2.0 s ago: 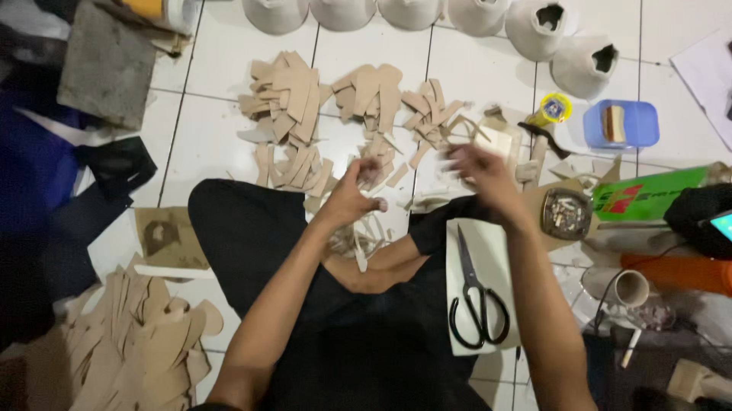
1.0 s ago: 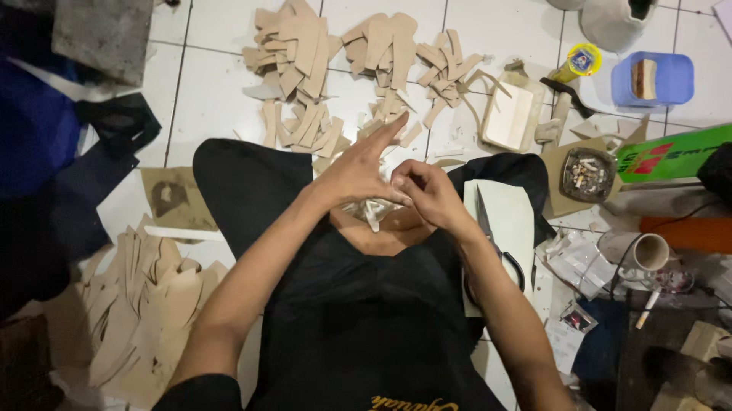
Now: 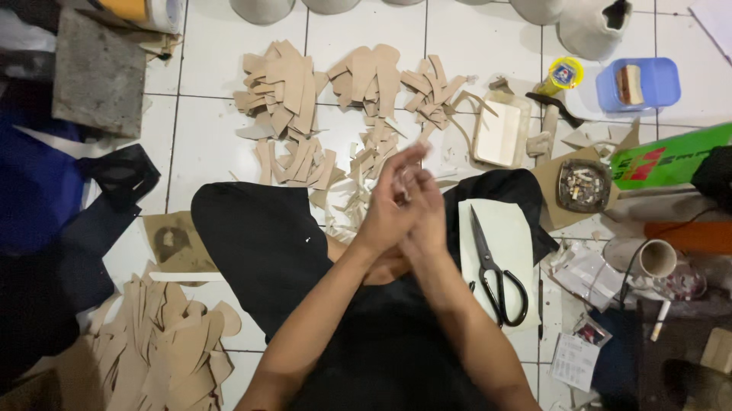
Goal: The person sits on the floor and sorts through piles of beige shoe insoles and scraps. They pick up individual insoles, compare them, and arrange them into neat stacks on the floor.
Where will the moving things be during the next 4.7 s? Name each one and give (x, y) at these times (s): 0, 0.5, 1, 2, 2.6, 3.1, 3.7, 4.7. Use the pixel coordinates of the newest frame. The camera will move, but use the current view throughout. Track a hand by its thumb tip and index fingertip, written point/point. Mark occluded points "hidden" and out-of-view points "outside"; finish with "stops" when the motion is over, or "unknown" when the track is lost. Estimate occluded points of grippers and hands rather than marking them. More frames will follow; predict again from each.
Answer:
left hand: (424, 183)/(420, 146) (363, 153)/(386, 185) (355, 154)/(364, 180) (364, 150)/(366, 183) (424, 227)/(422, 203) (392, 165)/(422, 173) (395, 171)/(409, 157) (415, 173)/(432, 188)
right hand: (406, 171)/(408, 169) (372, 214)/(373, 190) (382, 269)/(381, 254) (364, 244)/(365, 207) (442, 174)/(399, 173) (452, 193)/(406, 182) (445, 197)/(407, 177) (422, 208)/(415, 168)

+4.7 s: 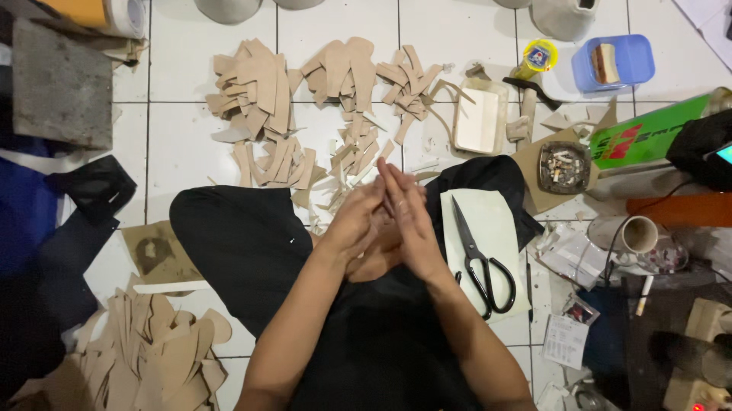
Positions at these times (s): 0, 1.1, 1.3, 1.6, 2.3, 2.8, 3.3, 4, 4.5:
pile of curved beige cutouts: (252, 88) (252, 88) (252, 88) (252, 88) (263, 93) (256, 83) (215, 46) (118, 170) (122, 162)
loose pile of beige insoles: (341, 72) (341, 72) (341, 72) (341, 72) (341, 72) (341, 72) (341, 72) (335, 70) (319, 76)
left hand: (390, 168)/(409, 182) (337, 164)/(345, 174) (340, 178)/(344, 212) (362, 199)/(369, 184) (232, 83)/(208, 109) (259, 71)/(237, 100) (212, 64)/(211, 62) (123, 174)/(122, 175) (106, 148)/(54, 144)
right hand: (399, 203)/(390, 163) (363, 190)/(363, 159) (384, 153)/(388, 151) (321, 175)/(317, 172) (312, 114)/(322, 117) (265, 84)/(292, 99) (204, 61)/(233, 48) (349, 74)/(352, 66) (329, 73)/(339, 73)

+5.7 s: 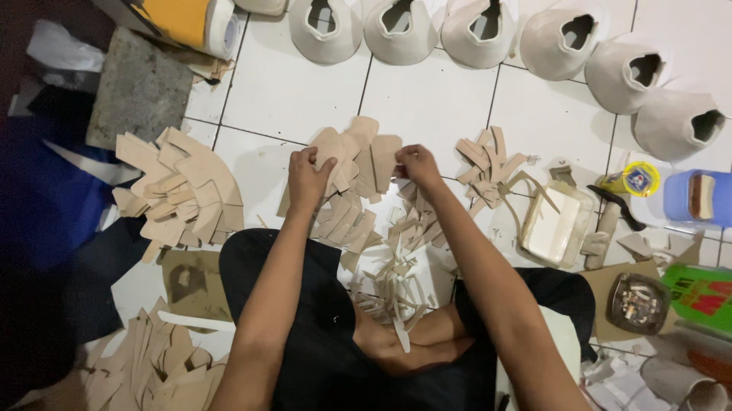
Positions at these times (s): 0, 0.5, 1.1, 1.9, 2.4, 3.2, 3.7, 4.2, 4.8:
beige insole: (387, 160) (410, 116) stops
stack of beige insoles: hidden hidden (367, 145) (423, 154) (412, 158) (459, 215) (497, 248) (497, 244) (511, 257)
beige insole: hidden hidden hidden (394, 161) (408, 160) (387, 220) (429, 253) (402, 202) (409, 120)
left hand: (334, 161)/(315, 151) (317, 147)/(313, 154) (343, 166)/(315, 154) (383, 172)/(387, 161) (402, 177)/(403, 161) (384, 212)/(404, 208) (411, 249)/(446, 237) (397, 210)/(389, 195) (386, 165)/(386, 157)
right hand: (396, 153)/(401, 152) (399, 139)/(405, 129) (381, 159)/(384, 152) (432, 166)/(434, 161) (414, 171)/(422, 163) (455, 237)/(465, 213) (502, 270)/(503, 247) (503, 261)/(503, 242) (514, 273)/(516, 258)

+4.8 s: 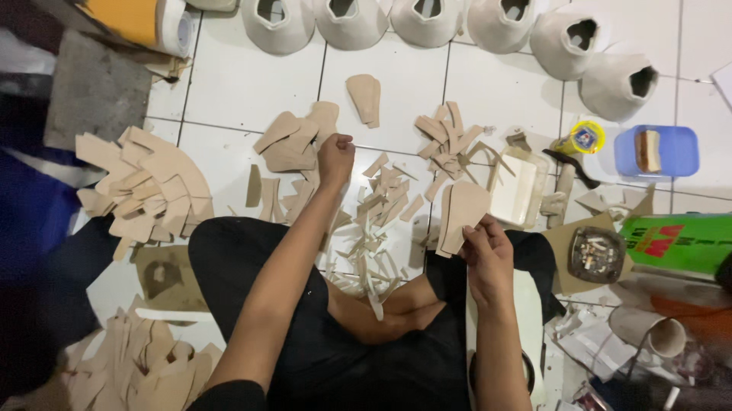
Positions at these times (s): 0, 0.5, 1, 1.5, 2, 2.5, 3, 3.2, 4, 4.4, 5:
loose pile of beige insoles: (296, 138) (296, 138) (296, 138) (296, 138) (296, 138) (296, 138) (296, 138) (297, 140) (260, 137) (254, 141) (254, 141)
stack of beige insoles: (462, 215) (448, 219) (446, 222) (448, 222) (450, 224) (448, 228) (444, 229) (457, 230) (444, 231) (445, 234) (443, 226)
beige insole: hidden (301, 164) (300, 155) (348, 188) (351, 189) (337, 191) (348, 134) (328, 139) (342, 151) stops
left hand: (349, 147)/(348, 140) (276, 161)/(252, 140) (301, 157)/(279, 152) (362, 179)/(355, 189) (360, 181)/(363, 189) (345, 194)/(337, 185) (356, 145)/(357, 147) (334, 147)/(333, 144) (317, 154)/(289, 150) (311, 160)/(306, 150) (330, 152)/(328, 146)
right hand: (465, 228)/(468, 215) (451, 232)/(453, 218) (450, 236)/(451, 222) (453, 238)/(453, 224) (454, 238)/(454, 224) (452, 242)/(452, 229) (449, 243)/(448, 229) (459, 243)/(459, 229) (449, 245)/(449, 231) (450, 246)/(449, 233) (447, 241)/(446, 225)

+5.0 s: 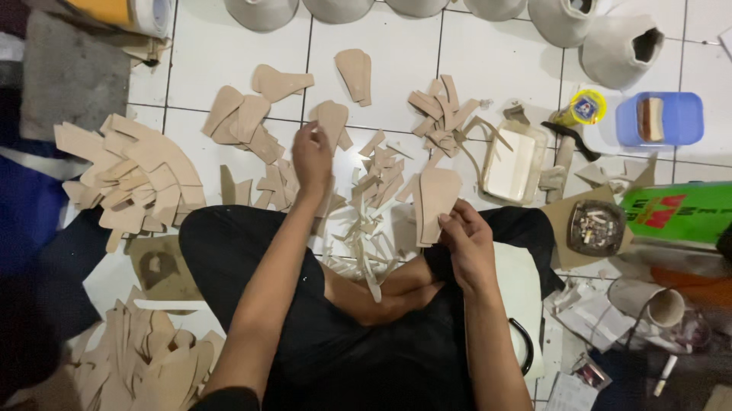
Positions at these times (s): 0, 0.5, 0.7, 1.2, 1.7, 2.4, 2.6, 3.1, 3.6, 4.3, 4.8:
stack of beige insoles: (437, 202) (418, 189) (418, 193) (426, 199) (435, 190) (384, 176) (414, 171) (446, 197) (454, 180) (462, 199) (474, 209)
beige insole: (250, 116) (253, 110) (252, 109) (255, 112) (336, 144) (389, 172) (418, 168) hidden hidden hidden hidden
beige insole: (280, 83) (280, 83) (280, 83) (280, 83) (280, 83) (280, 83) (280, 83) (284, 82) (365, 162) (364, 205) (370, 201)
left hand: (319, 131)/(317, 125) (249, 129)/(233, 118) (250, 128)/(237, 117) (252, 130)/(244, 124) (321, 167)/(335, 141) (368, 190)/(376, 174) (399, 159)/(395, 154) (281, 94)/(256, 83) (365, 159)/(365, 140) (328, 186)/(381, 143) (339, 162)/(381, 144)
right hand: (441, 218)/(441, 202) (423, 204)/(427, 186) (423, 206)/(426, 188) (431, 213)/(432, 198) (441, 207)/(443, 191) (394, 194)/(406, 171) (418, 192)/(421, 177) (443, 214)/(447, 198) (463, 194)/(442, 173) (478, 216)/(466, 183) (491, 229)/(477, 197)

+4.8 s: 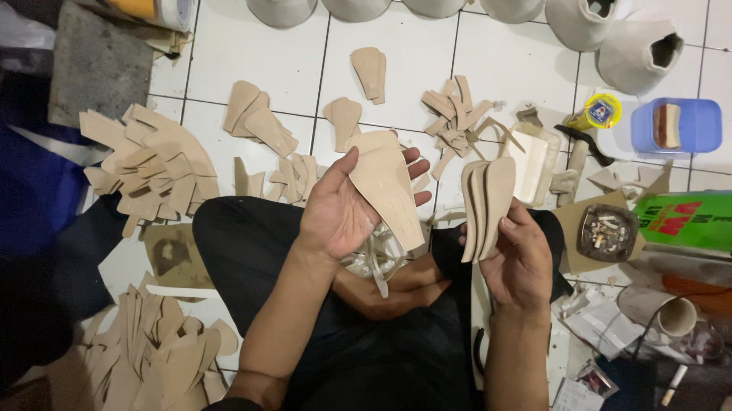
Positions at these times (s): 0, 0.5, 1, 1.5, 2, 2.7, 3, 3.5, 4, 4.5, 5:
stack of beige insoles: (487, 205) (413, 224) (451, 192) (457, 200) (460, 188) (400, 211) (416, 102) (431, 92) (431, 76) stops
beige insole: (387, 190) (368, 173) (370, 97) (371, 95) (415, 176) (397, 208) hidden hidden hidden hidden hidden
left hand: (356, 152)/(397, 137) (372, 160)/(375, 147) (369, 102)/(357, 101) (335, 69)/(389, 72) (387, 153)/(433, 141) (405, 178)/(410, 163) (338, 167)/(337, 161) (301, 204)/(306, 197) (280, 174)/(280, 170) (282, 115)/(235, 111) (274, 113)/(233, 97)
right hand: (504, 225)/(491, 194) (416, 236)/(419, 219) (443, 205)/(452, 194) (454, 209)/(461, 200) (462, 207)/(471, 184) (405, 214)/(402, 192) (412, 114)/(420, 107) (431, 96)/(443, 93) (426, 87)/(448, 82) (432, 100)/(449, 91) (428, 162)/(434, 152)

